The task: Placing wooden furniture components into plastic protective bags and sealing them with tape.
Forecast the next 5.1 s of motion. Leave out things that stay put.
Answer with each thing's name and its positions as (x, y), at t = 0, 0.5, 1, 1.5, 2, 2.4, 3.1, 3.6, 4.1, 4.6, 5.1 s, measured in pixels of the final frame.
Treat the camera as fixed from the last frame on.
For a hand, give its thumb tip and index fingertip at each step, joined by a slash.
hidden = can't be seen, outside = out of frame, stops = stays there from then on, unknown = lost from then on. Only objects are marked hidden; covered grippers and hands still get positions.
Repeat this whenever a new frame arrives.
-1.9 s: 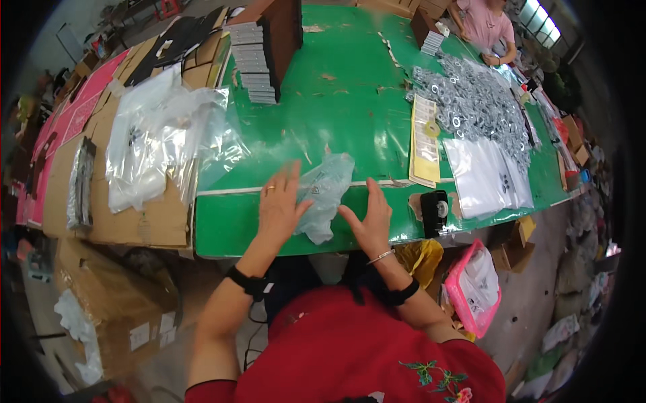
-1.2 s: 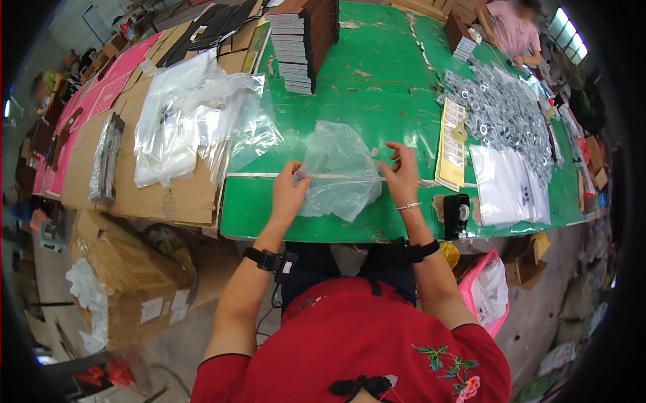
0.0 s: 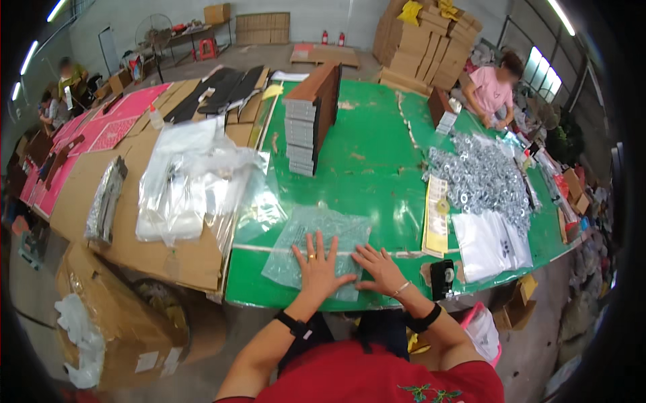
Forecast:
small translucent plastic bag: (318, 247) (322, 253) (322, 253) (322, 253) (322, 253) (322, 253) (313, 261) (321, 227) (332, 230) (324, 237) (324, 237)
brown wooden furniture leg: hidden (319, 75) (312, 87) (315, 80) (342, 111) (338, 226) (318, 235) (314, 249) (351, 262) (326, 278) (320, 270)
pair of brown wooden furniture legs: hidden hidden hidden hidden (338, 120) (333, 229) (313, 240) (308, 267) (330, 274) (322, 270) (319, 279)
left hand: (354, 276)/(335, 237) (275, 177)/(277, 167) (283, 95)/(283, 99) (291, 93)/(287, 91) (334, 147)/(305, 132) (349, 228)/(339, 216) (342, 312)/(345, 286) (339, 303)/(339, 298) (331, 254)/(332, 250) (214, 245)/(216, 237) (269, 297)/(273, 289)
right hand: (355, 287)/(354, 249) (376, 93)/(373, 88) (313, 92)/(312, 105) (315, 86)/(318, 94) (345, 123)/(341, 128) (381, 270)/(376, 230) (368, 261)/(370, 225) (361, 273)/(357, 241) (399, 299)/(393, 260) (368, 293)/(360, 263) (359, 282)/(350, 253)

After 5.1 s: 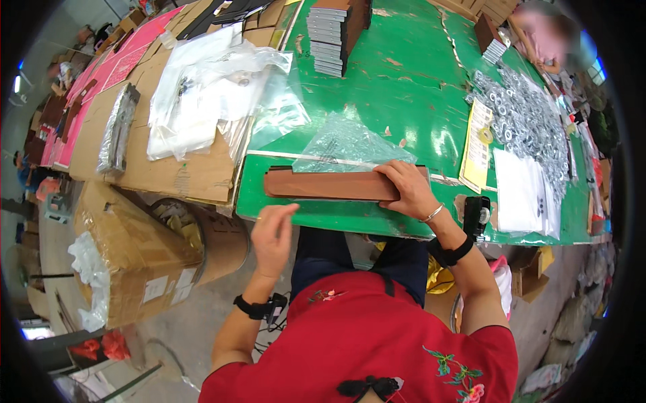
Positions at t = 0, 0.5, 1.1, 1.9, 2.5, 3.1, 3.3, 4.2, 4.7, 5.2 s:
small translucent plastic bag: (348, 149) (348, 149) (348, 149) (368, 150) (356, 150) (333, 159) (353, 163) (384, 181) stops
brown wooden furniture leg: (341, 185) (343, 183) (383, 112) (465, 124) (459, 132) (415, 143) (427, 142) (355, 161) stops
pair of brown wooden furniture legs: (341, 196) (342, 194) (352, 186) (370, 178) (357, 151) (340, 164) (345, 165) (357, 176) stops
left hand: (282, 214)/(287, 205) (316, 224)/(322, 219) (346, 203)/(357, 174) (341, 190)/(351, 163) (338, 149)/(344, 126) (357, 184)/(373, 140) (361, 189)/(379, 140) (332, 175)/(349, 140) (390, 168)/(402, 135) (458, 174)/(462, 158)
right hand: (385, 205)/(378, 170) (388, 203)/(383, 168) (407, 184)/(419, 144) (455, 179)/(454, 154) (447, 180)/(446, 163) (417, 184)/(416, 175) (430, 188)/(425, 174) (495, 201)/(489, 194) (469, 172)/(471, 176) (462, 172)/(465, 175)

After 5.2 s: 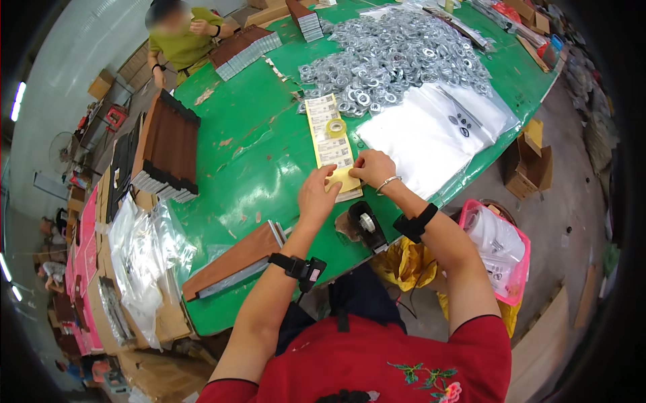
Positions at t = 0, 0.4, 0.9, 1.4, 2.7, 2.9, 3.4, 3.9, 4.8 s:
white barcode label: (336, 161) (336, 161) (337, 156) (337, 158) (226, 300) (236, 296) (239, 289) (230, 255) (224, 264)
left hand: (339, 185)/(333, 167) (344, 174)/(341, 167) (350, 171)/(345, 172) (339, 162)/(337, 163) (235, 306)/(232, 300) (251, 309)/(238, 299) (241, 287)/(220, 271) (232, 257)/(218, 241) (229, 277)/(195, 262)
right hand: (350, 173)/(359, 170) (352, 174)/(352, 172) (353, 177)/(353, 173) (359, 176)/(355, 170) (244, 313)/(241, 299) (249, 297)/(251, 292) (248, 283)/(259, 280) (241, 253)/(251, 248) (352, 89)/(325, 67)

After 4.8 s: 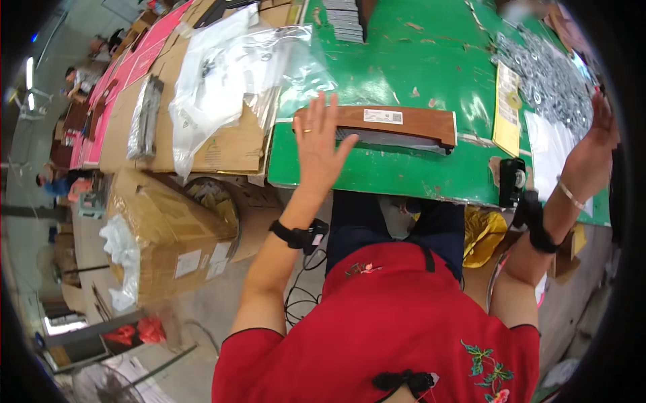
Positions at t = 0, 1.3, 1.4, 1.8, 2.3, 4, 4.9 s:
large clear plastic bag with warning symbols: (262, 65) (256, 42) (242, 21) (187, 52) (146, 141) (306, 232) (333, 207)
left hand: (356, 137)/(335, 98) (223, 29)/(233, 31) (198, 11)/(213, 12) (148, 22)/(172, 21) (77, 62)/(106, 45) (288, 229)/(286, 225) (328, 198)/(339, 181)
right hand: (598, 114)/(592, 92) (381, 157)/(373, 151) (375, 152)/(365, 145) (332, 89)/(337, 68) (280, 112)/(296, 96) (310, 227)/(323, 212) (366, 106)/(369, 97)

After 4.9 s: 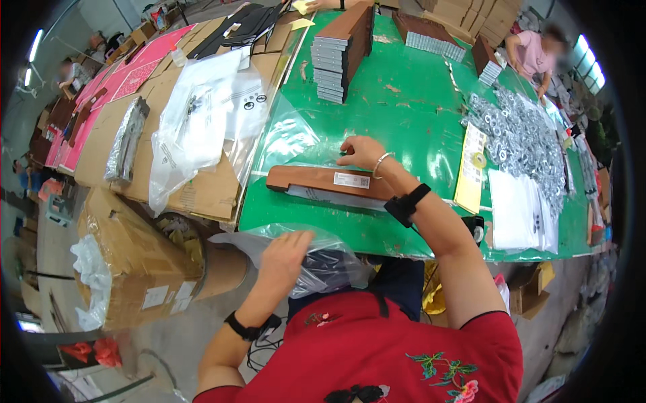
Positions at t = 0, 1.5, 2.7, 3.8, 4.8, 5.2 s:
small translucent plastic bag: (335, 197) (326, 193) (399, 213) hidden (374, 133) hidden
brown wooden furniture leg: (338, 181) (335, 207) (400, 242) (372, 203) (376, 176) (399, 159)
pair of brown wooden furniture legs: (337, 194) (338, 196) (407, 230) (366, 204) (365, 172) (393, 155)
white barcode label: (351, 180) hidden (400, 246) (372, 202) (380, 173) (401, 157)
large clear plastic bag with warning symbols: (303, 260) (326, 272) (316, 178) (343, 168) (366, 156) (392, 150)
left hand: (297, 249)/(308, 234) (318, 231)/(324, 237) (343, 141)/(339, 129) (382, 257)/(395, 236) (325, 230)/(300, 195) (364, 236)/(351, 205)
right hand: (341, 161)/(344, 152) (347, 213)/(344, 202) (393, 242)/(391, 211) (366, 200)/(372, 178) (387, 159)/(392, 147) (405, 157)/(415, 143)

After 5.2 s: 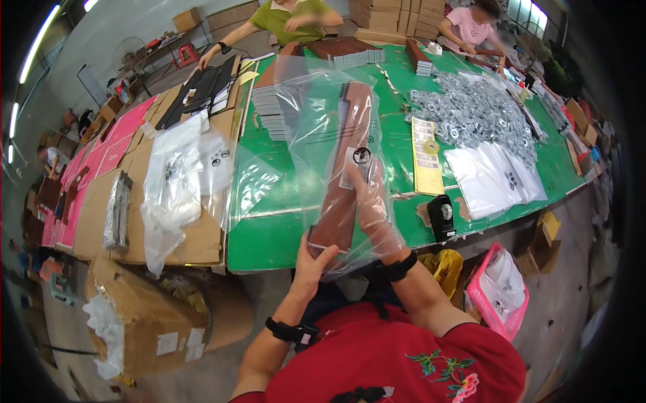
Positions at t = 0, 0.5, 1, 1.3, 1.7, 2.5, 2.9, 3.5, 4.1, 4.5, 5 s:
brown wooden furniture leg: (345, 171) (346, 184) (354, 178) (354, 177) (360, 171) (315, 198) (297, 207) stops
pair of brown wooden furniture legs: (338, 169) (340, 185) (348, 179) (348, 179) (354, 176) (315, 209) (292, 218) stops
white barcode label: (349, 169) (348, 177) (356, 172) (355, 173) (362, 166) (312, 193) (293, 201) stops
large clear plastic bag with warning symbols: (338, 166) (350, 189) (352, 188) (347, 189) (347, 191) (318, 214) (310, 224) (310, 226) stops
left hand: (336, 247)/(320, 226) (338, 244)/(330, 234) (352, 248)/(332, 223) (347, 255)/(330, 227) (358, 261)/(343, 230) (406, 270)/(424, 248) (352, 232)/(363, 222) (349, 250)/(364, 238) (354, 246)/(366, 234) (345, 249)/(355, 238) (338, 250)/(348, 241)
right hand: (349, 167)/(357, 153) (339, 215)/(352, 199) (357, 222)/(371, 197) (348, 241)/(344, 228) (378, 227)/(372, 218) (370, 227)/(353, 214) (372, 225)/(360, 204) (372, 225)/(360, 215) (394, 230)/(400, 200) (461, 191)/(459, 184) (448, 151)/(459, 152)

